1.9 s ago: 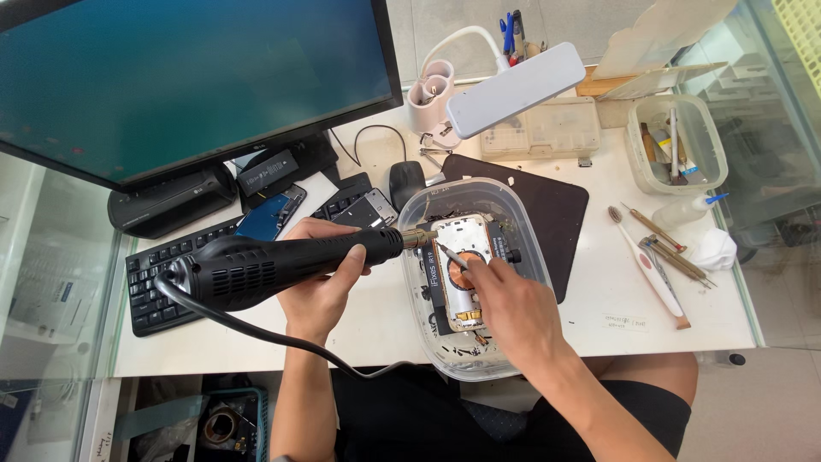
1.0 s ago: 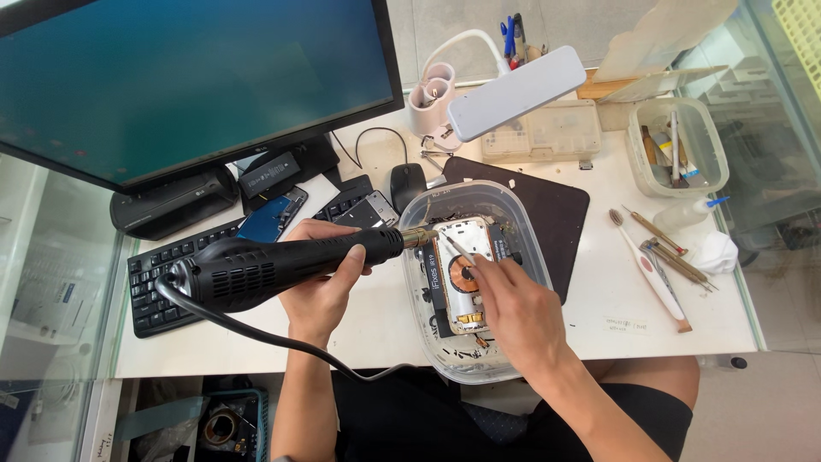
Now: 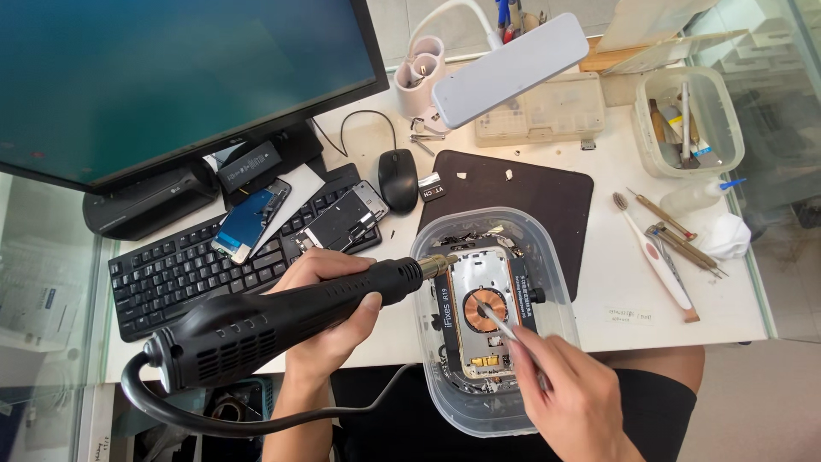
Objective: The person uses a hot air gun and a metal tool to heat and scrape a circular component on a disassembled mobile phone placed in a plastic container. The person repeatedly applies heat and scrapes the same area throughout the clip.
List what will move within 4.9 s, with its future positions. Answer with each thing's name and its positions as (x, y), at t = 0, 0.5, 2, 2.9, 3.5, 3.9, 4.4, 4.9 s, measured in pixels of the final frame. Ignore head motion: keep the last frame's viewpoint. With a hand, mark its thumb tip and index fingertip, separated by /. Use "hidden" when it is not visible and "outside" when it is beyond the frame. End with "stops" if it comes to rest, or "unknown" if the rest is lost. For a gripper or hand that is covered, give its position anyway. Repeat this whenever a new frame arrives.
thin metal scraping tool: (502, 326) (479, 299) (477, 297) (481, 297) (481, 293) (480, 294) (479, 293) (477, 288)
right hand: (516, 349)/(520, 331) (495, 325)/(498, 305) (499, 329)/(493, 296) (503, 318)/(504, 309) (502, 317)/(503, 306) (504, 318)/(503, 307) (504, 317)/(503, 306) (508, 312)/(496, 294)

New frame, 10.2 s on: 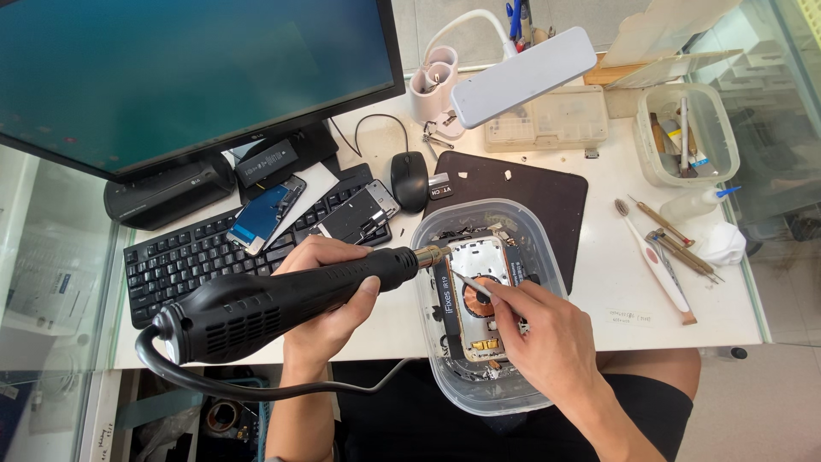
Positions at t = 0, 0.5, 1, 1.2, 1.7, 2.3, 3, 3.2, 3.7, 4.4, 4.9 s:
thin metal scraping tool: (476, 285) (474, 282) (470, 281) (466, 280) (473, 277) (472, 281) (472, 281) (472, 281) (474, 265) (471, 273) (476, 274)
right hand: (499, 302)/(491, 286) (497, 300)/(488, 280) (493, 314)/(484, 280) (493, 315)/(485, 281) (495, 306)/(491, 281) (493, 309)/(488, 281) (492, 307)/(488, 281) (492, 307)/(488, 281) (496, 306)/(490, 274) (504, 310)/(486, 276) (509, 300)/(487, 269)

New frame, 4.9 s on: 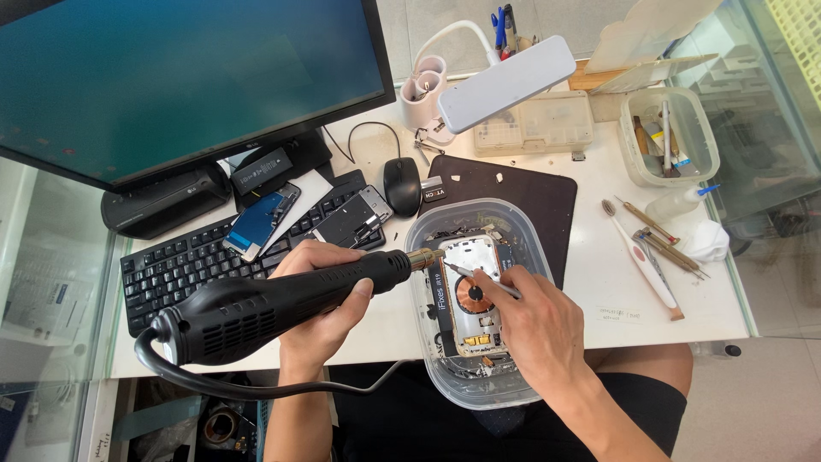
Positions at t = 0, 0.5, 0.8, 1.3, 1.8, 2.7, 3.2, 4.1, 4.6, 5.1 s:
right hand: (503, 300)/(480, 270) (496, 295)/(475, 269) (502, 302)/(474, 270) (501, 296)/(487, 274) (495, 288)/(494, 280) (493, 291)/(492, 283) (492, 291)/(491, 277) stops

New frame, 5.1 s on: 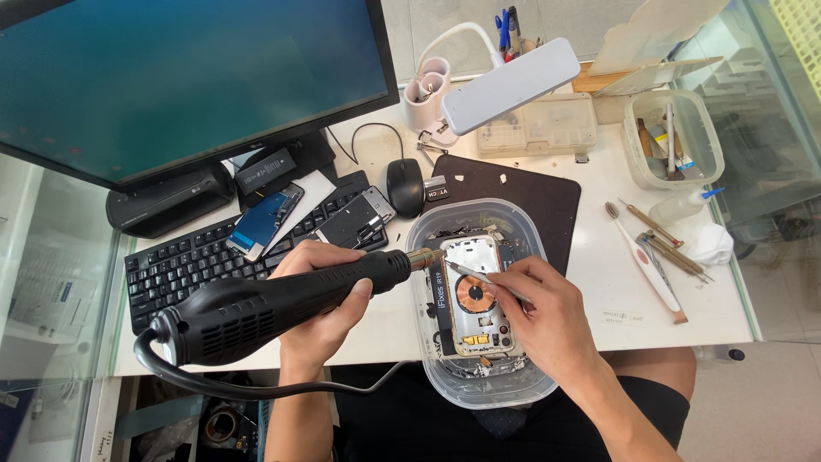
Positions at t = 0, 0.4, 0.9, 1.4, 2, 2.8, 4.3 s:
right hand: (492, 289)/(490, 277) (492, 292)/(489, 278) (492, 288)/(490, 280) (494, 287)/(496, 277) (489, 297)/(490, 288) (487, 307)/(486, 288) (501, 297)/(475, 266)

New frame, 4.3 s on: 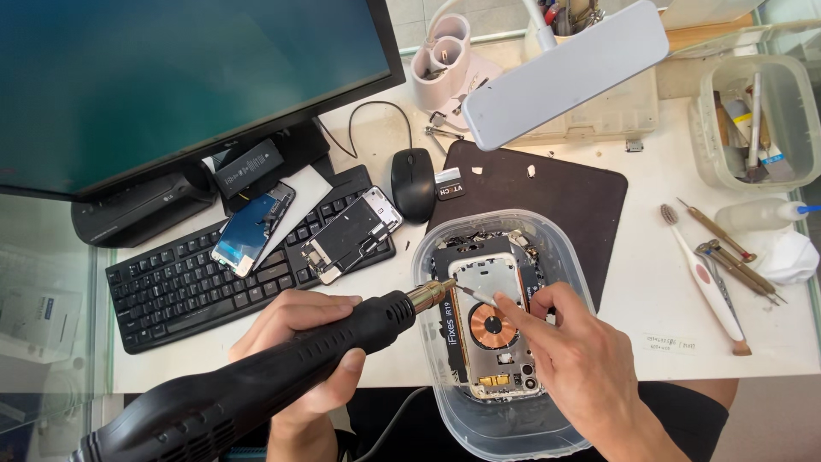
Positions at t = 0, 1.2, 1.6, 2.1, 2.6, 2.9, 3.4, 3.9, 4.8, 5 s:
right hand: (528, 331)/(498, 296) (523, 323)/(513, 309) (522, 323)/(507, 300) (511, 319)/(505, 304) (514, 322)/(504, 303) (510, 321)/(503, 301) (515, 320)/(505, 302) (512, 323)/(502, 303) stops

